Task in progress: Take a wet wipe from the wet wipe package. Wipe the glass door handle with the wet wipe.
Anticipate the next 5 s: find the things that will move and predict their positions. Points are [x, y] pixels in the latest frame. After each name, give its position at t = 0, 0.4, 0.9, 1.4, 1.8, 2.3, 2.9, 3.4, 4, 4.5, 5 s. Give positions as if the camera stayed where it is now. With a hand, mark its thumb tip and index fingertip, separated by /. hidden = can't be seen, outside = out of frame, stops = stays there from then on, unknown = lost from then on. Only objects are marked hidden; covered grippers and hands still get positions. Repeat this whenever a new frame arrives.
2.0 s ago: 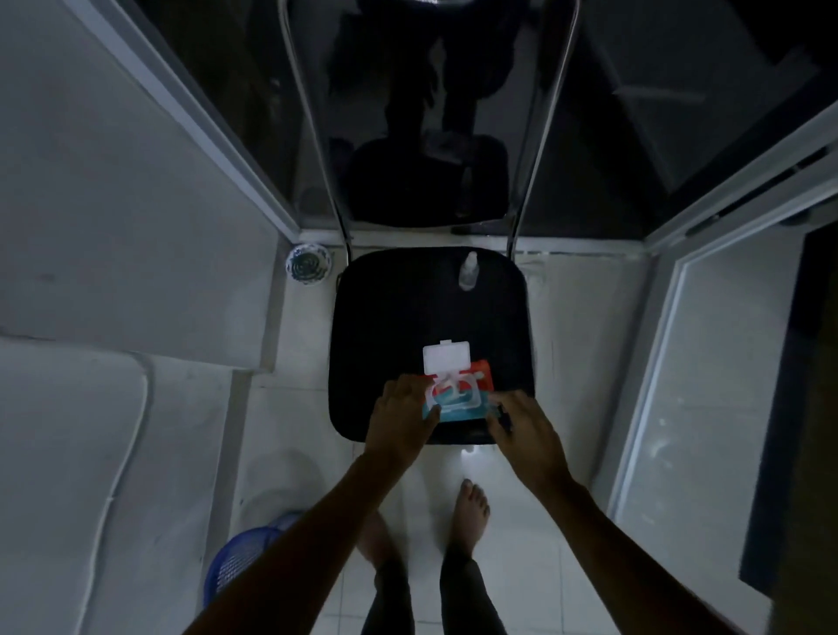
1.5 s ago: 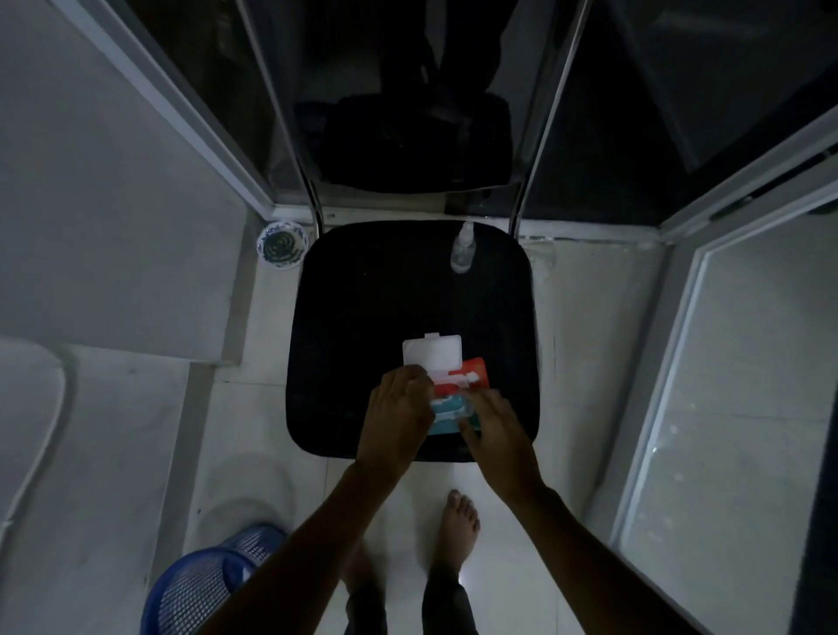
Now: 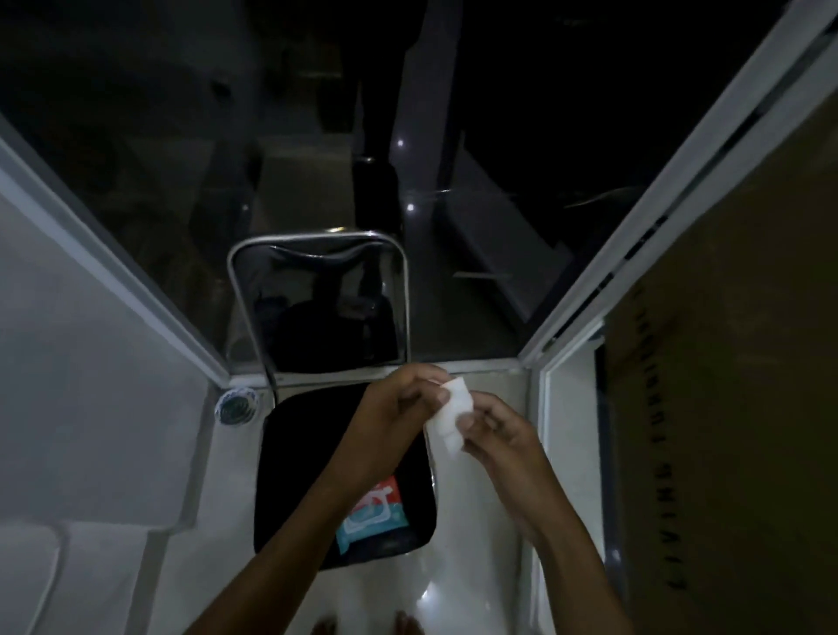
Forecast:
white wet wipe: [453, 412] [612, 370] hidden hidden hidden hidden hidden hidden hidden hidden hidden
left hand: [444, 395]/[454, 389] [616, 320]/[607, 308] unknown
right hand: [456, 418]/[446, 399] [597, 374]/[587, 333] unknown

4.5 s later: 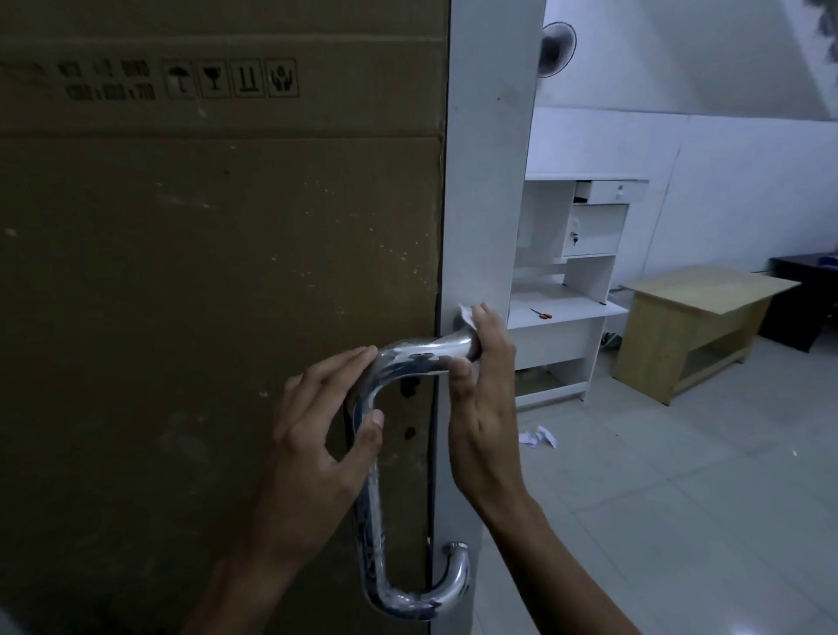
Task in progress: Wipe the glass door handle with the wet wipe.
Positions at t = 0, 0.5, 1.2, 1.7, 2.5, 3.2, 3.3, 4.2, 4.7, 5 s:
white wet wipe: [469, 318] [467, 374] [422, 384] [490, 334] [426, 352] [394, 357] [423, 354] [436, 342] [469, 330] [405, 341]
left hand: [378, 411]/[374, 347] [378, 414]/[373, 349] [378, 414]/[373, 349] [380, 416]/[373, 347] [379, 410]/[377, 347] [328, 407]/[337, 359] [330, 407]/[339, 360] [340, 383]/[351, 337] [370, 378]/[385, 335] [346, 376]/[359, 334]
right hand: [460, 353]/[473, 300] [502, 351]/[465, 328] [461, 376]/[423, 355] [456, 380]/[492, 320] [443, 371]/[419, 333] [439, 376]/[394, 336] [450, 372]/[423, 328] [448, 330]/[448, 357] [481, 338]/[462, 321] [409, 324]/[404, 347]

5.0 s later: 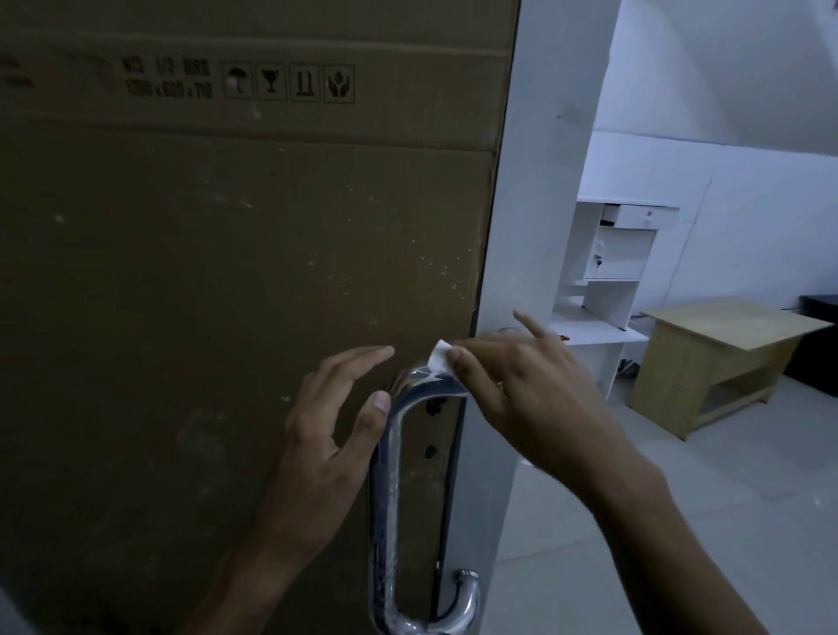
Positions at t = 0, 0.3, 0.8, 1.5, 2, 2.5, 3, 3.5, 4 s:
white wet wipe: [441, 357] [393, 365] [437, 374] [381, 390] [439, 355] [499, 352] [531, 346] [533, 371] [436, 409]
left hand: [382, 390]/[396, 347] [363, 393]/[378, 354] [362, 392]/[376, 355] [356, 387]/[375, 353] [364, 378]/[383, 344] [413, 374]/[435, 341] [415, 373]/[440, 344] [418, 378]/[438, 343] [407, 370]/[435, 342]
right hand: [449, 341]/[438, 363] [388, 343]/[425, 376] [453, 380]/[429, 366] [379, 375]/[380, 377] [444, 339]/[473, 386] [519, 337]/[491, 339] [534, 365]/[529, 342] [528, 367]/[505, 354] [441, 398]/[422, 380]

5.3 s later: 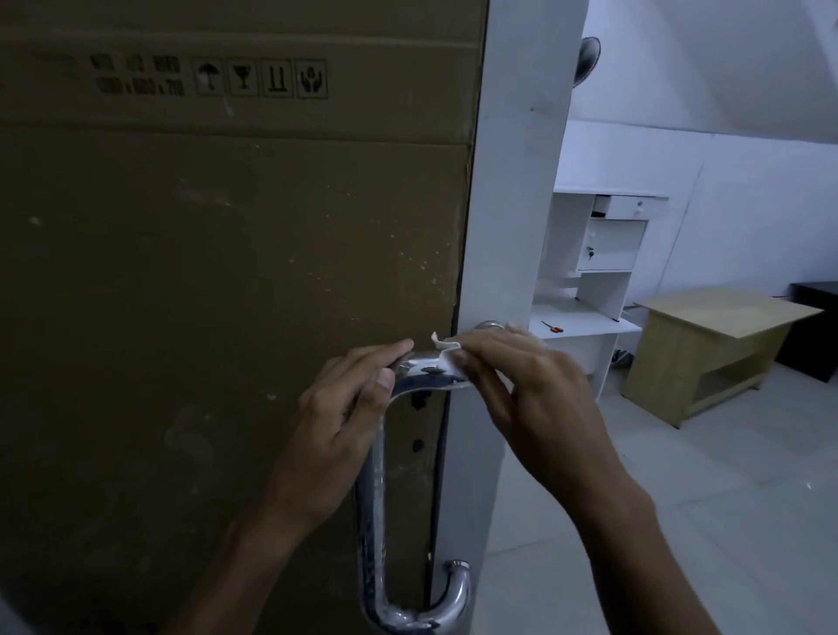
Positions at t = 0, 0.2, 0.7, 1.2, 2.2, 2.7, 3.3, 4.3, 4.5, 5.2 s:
white wet wipe: [448, 352] [405, 363] [399, 365] [341, 431] [356, 394] [367, 420] [383, 453] [387, 431] [384, 509] [403, 540]
left hand: [385, 368]/[414, 339] [365, 360]/[398, 331] [327, 371]/[365, 344] [282, 391]/[323, 367] [298, 403]/[341, 375] [319, 426]/[353, 392] [322, 432]/[353, 398] [328, 433]/[356, 398] [329, 437]/[353, 398] [324, 443]/[343, 396]
right hand: [458, 355]/[442, 347] [420, 382]/[404, 356] [405, 358]/[385, 353] [352, 421]/[332, 418] [392, 410]/[362, 395] [369, 439]/[375, 427] [381, 471]/[378, 457] [390, 456]/[390, 442] [387, 524]/[385, 514] [405, 535]/[397, 536]

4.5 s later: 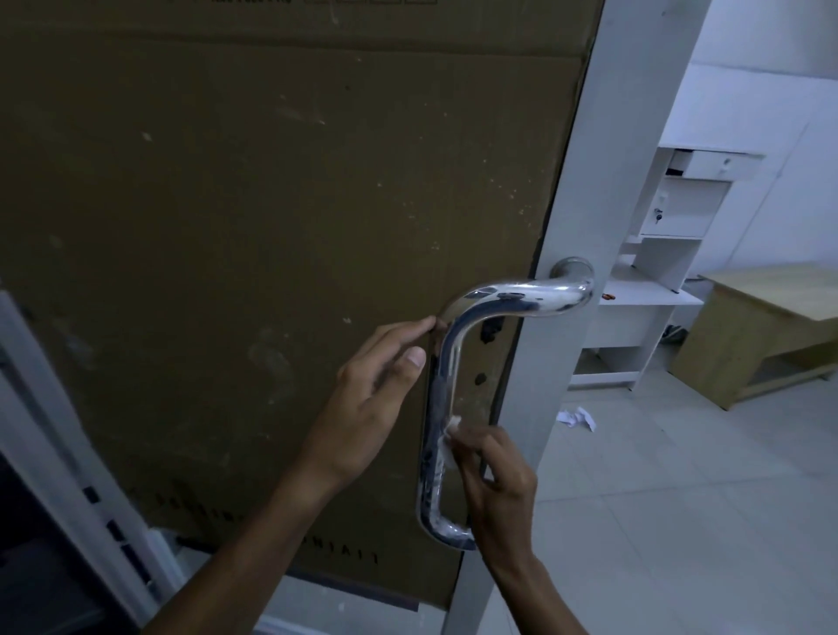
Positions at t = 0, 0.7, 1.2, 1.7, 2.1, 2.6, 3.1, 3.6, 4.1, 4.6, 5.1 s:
white wet wipe: [452, 428] [466, 457] [476, 424] [442, 424] [446, 396] [443, 388] [430, 417] [423, 368] [422, 397] [424, 415] [434, 429]
left hand: [419, 349]/[437, 320] [415, 354]/[430, 315] [475, 439]/[478, 378] [425, 423]/[416, 391] [432, 397]/[432, 377] [445, 386]/[442, 360] [432, 413]/[449, 408] [423, 360]/[450, 373] [423, 375]/[463, 403] [445, 393]/[457, 429] [455, 438]/[447, 413]
right hand: [455, 441]/[451, 434] [467, 454]/[463, 453] [497, 416]/[468, 400] [440, 447]/[437, 438] [458, 405]/[458, 405] [470, 413]/[471, 414] [485, 412]/[476, 415] [497, 402]/[485, 408] [493, 407]/[483, 412] [488, 414]/[477, 418] [467, 426]/[456, 430]

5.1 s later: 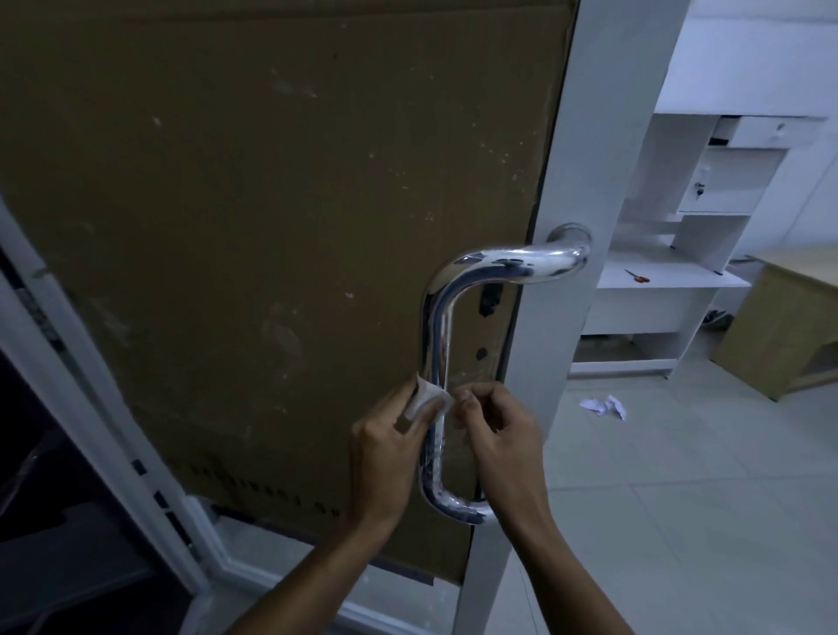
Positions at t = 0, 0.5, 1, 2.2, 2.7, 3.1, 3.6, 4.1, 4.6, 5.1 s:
white wet wipe: [427, 398] [435, 388] [447, 316] [442, 394] [455, 354] [452, 409] [433, 364] [409, 389] [412, 403] [426, 387]
left hand: [448, 407]/[441, 384] [397, 391]/[422, 368] [358, 372]/[401, 357] [383, 378]/[419, 362] [388, 375]/[419, 367] [388, 385]/[416, 377] [392, 377]/[412, 366] [411, 393]/[413, 378] [407, 398]/[419, 390] [413, 366]/[414, 354]
right hand: [461, 396]/[449, 400] [429, 406]/[443, 368] [445, 314]/[429, 322] [449, 412]/[448, 381] [454, 354]/[423, 359] [446, 414]/[426, 400] [435, 380]/[436, 356] [419, 390]/[409, 372] [415, 419]/[420, 411] [432, 398]/[437, 406]

